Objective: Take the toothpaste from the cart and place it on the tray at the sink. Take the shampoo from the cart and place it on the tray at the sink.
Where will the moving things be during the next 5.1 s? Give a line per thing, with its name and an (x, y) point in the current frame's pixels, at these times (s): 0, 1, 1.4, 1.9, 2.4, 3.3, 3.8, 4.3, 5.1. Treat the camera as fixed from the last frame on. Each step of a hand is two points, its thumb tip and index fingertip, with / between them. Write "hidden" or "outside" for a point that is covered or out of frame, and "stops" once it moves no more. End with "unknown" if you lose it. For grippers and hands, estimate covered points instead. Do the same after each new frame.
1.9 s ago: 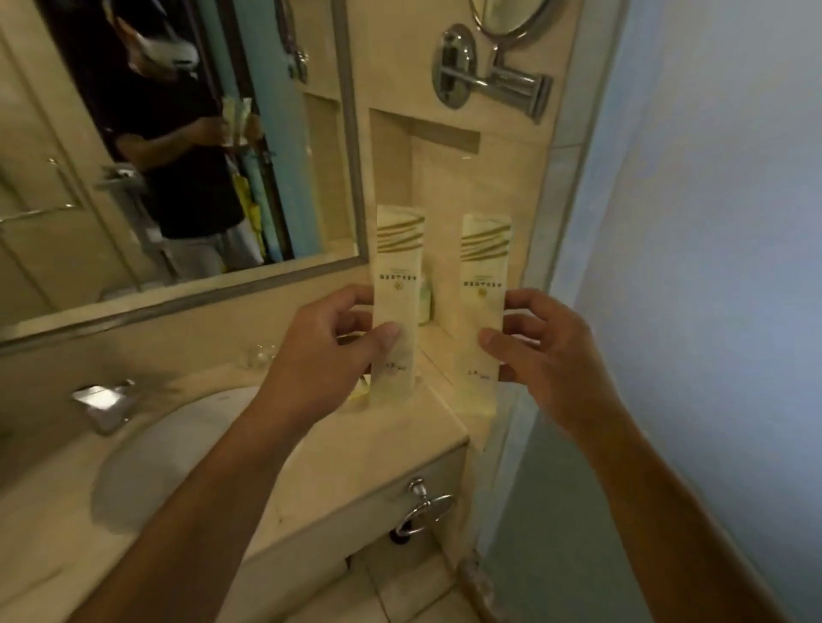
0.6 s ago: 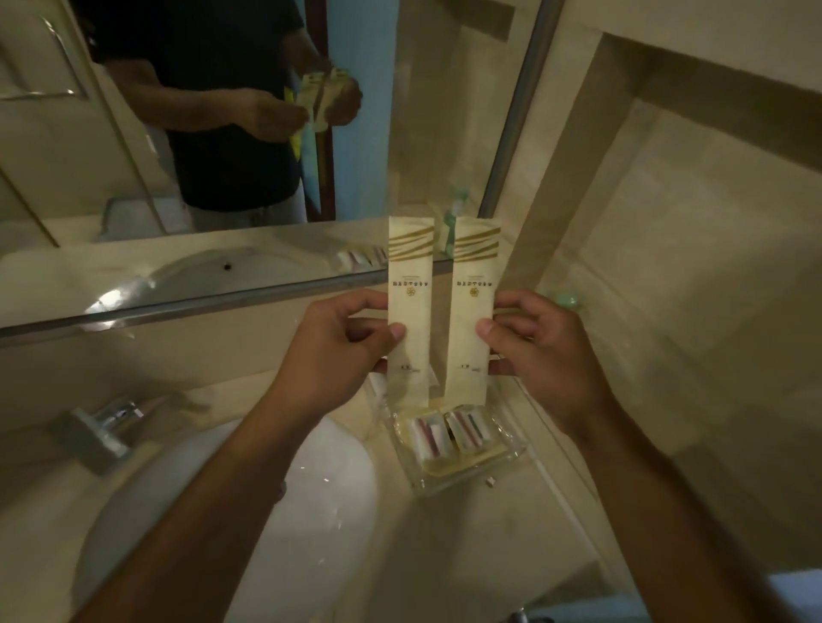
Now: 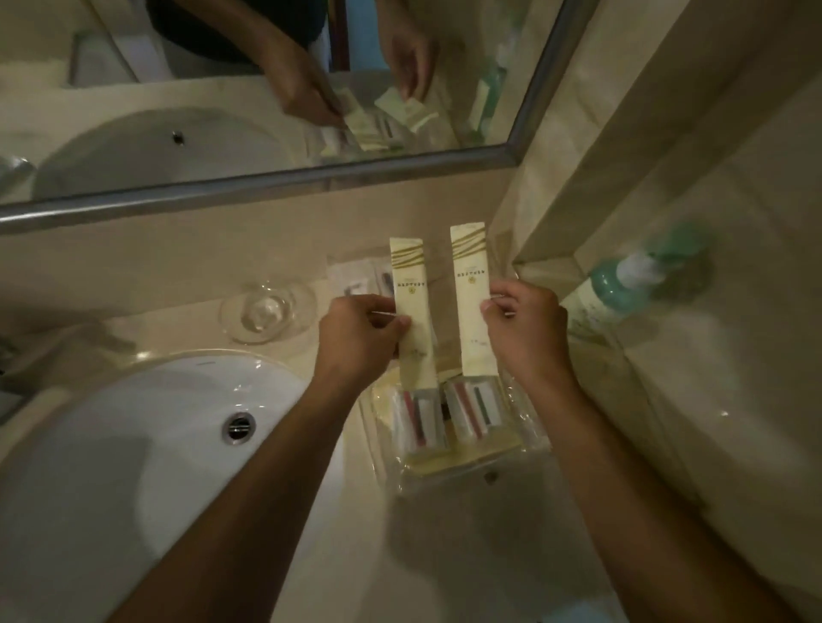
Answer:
yellow striped amenity packet: (412, 313) (433, 288) (432, 281) (441, 297) (441, 297) (441, 297) hidden hidden hidden
yellow striped amenity packet: (473, 299) (463, 286) (460, 284) (459, 287) (466, 301) (466, 301) hidden hidden hidden
left hand: (404, 319)/(401, 309) (442, 284)/(424, 269) (475, 318)/(450, 290) (467, 324)/(446, 296) (419, 313)/(407, 287) unknown
right hand: (489, 301)/(482, 283) (477, 279)/(475, 271) (475, 281)/(475, 266) (470, 288)/(476, 270) (463, 295)/(465, 279) unknown

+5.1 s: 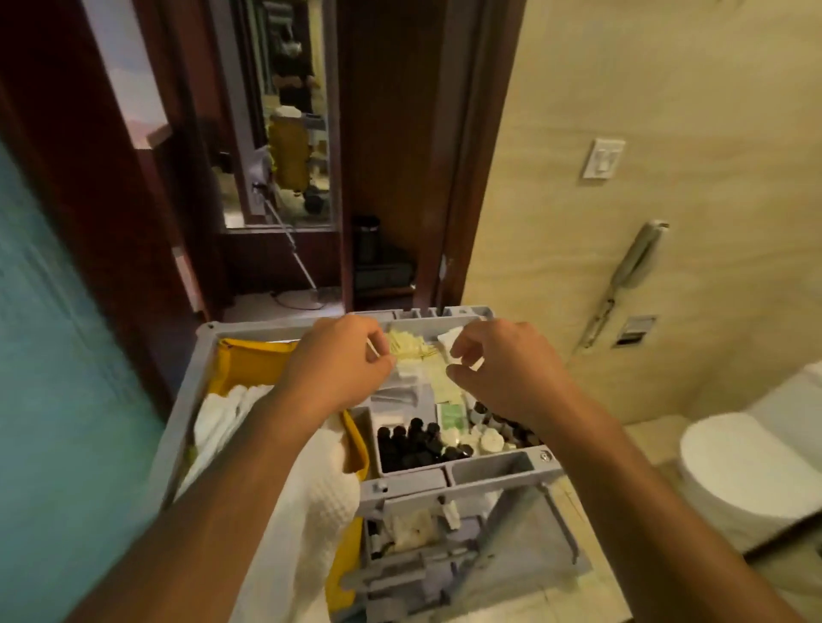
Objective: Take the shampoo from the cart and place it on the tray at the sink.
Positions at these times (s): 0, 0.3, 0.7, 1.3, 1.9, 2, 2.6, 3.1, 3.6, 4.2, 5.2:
long white toothbrush packet: hidden hidden (461, 368) (461, 368) (453, 363) (451, 355) (428, 352) (421, 339) (413, 313) (335, 303) hidden
long white toothbrush packet: hidden hidden (470, 361) (470, 361) (470, 361) (470, 361) (457, 365) (467, 354) (447, 310) (370, 296) outside
left hand: (395, 355)/(388, 357) (441, 334)/(436, 336) (446, 350)/(445, 350) (462, 359)/(448, 361) (456, 351)/(452, 355) (455, 344)/(450, 347) (433, 342)/(431, 339) (424, 332)/(423, 327) (418, 306)/(413, 305) (338, 305)/(331, 300) unknown
right hand: (447, 366)/(449, 353) (495, 354)/(495, 344) (490, 353)/(490, 350) (479, 361)/(479, 363) (481, 352)/(479, 352) (480, 352)/(479, 353) (463, 357)/(467, 350) (466, 347)/(462, 347) (446, 302)/(439, 301) (367, 295)/(364, 287) outside

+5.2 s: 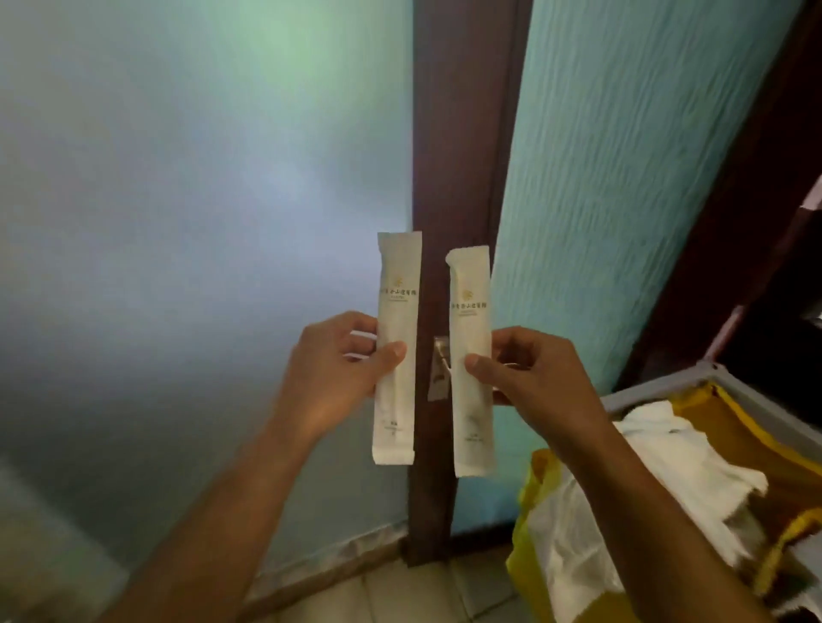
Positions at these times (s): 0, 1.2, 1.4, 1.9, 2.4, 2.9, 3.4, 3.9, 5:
long white toothbrush packet: (397, 348) outside outside outside outside outside outside outside outside
long white toothbrush packet: (471, 361) outside outside outside outside outside outside outside outside
left hand: (402, 347)/(390, 336) outside outside outside outside outside outside outside outside
right hand: (465, 356)/(473, 345) outside outside outside outside outside outside outside outside

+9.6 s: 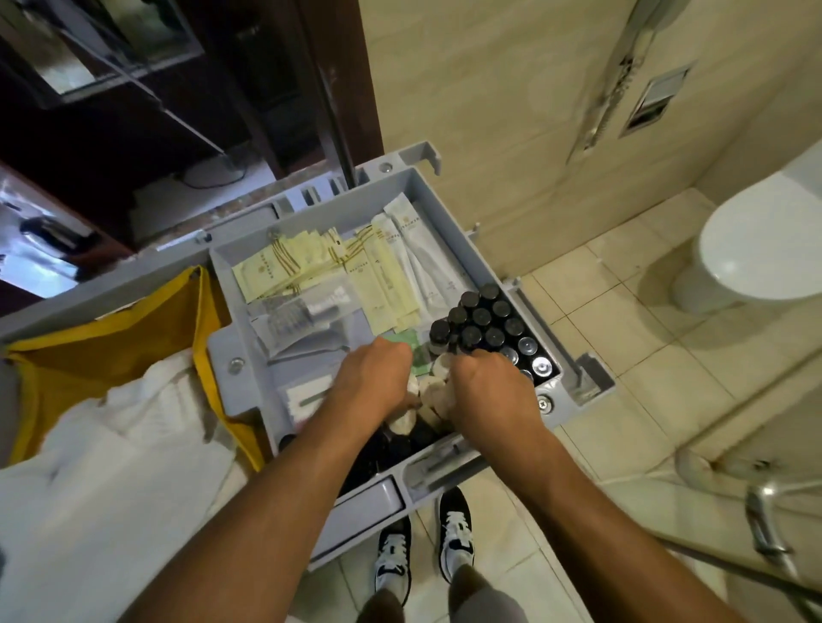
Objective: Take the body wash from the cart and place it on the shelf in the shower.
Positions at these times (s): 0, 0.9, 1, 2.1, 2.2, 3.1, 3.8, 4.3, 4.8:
small round wrapped soap: (408, 387) (365, 318) (359, 298) hidden hidden hidden hidden hidden hidden
small round wrapped soap: (446, 369) (410, 331) (399, 319) hidden hidden hidden hidden hidden hidden
left hand: (413, 395)/(399, 372) (366, 347)/(374, 302) (357, 333)/(370, 277) unknown
right hand: (467, 394)/(458, 376) (405, 351)/(413, 299) (395, 343)/(407, 282) unknown

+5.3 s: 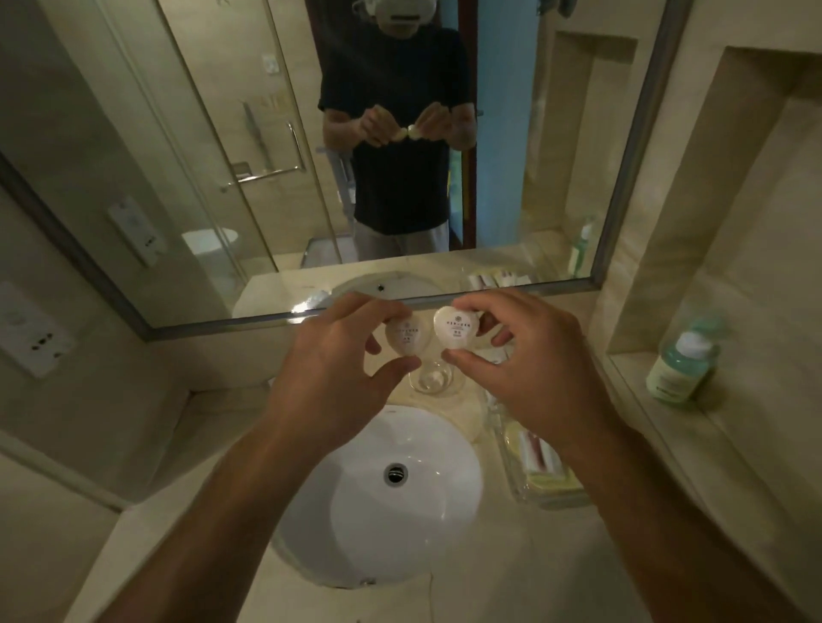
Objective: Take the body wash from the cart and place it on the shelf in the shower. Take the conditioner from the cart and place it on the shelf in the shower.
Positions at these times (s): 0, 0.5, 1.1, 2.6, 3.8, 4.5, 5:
small round wrapped soap: (408, 333) (367, 295) (380, 330) (421, 376) hidden hidden hidden
small round wrapped soap: (456, 326) (410, 294) (429, 327) (437, 376) hidden hidden hidden
left hand: (417, 367)/(409, 313) (374, 321)/(369, 285) (385, 346)/(381, 322) (422, 383)/(417, 366) (165, 373)/(157, 369) unknown
right hand: (446, 360)/(456, 306) (404, 320)/(408, 280) (422, 341)/(430, 318) (437, 380)/(439, 371) (215, 350)/(218, 333) unknown

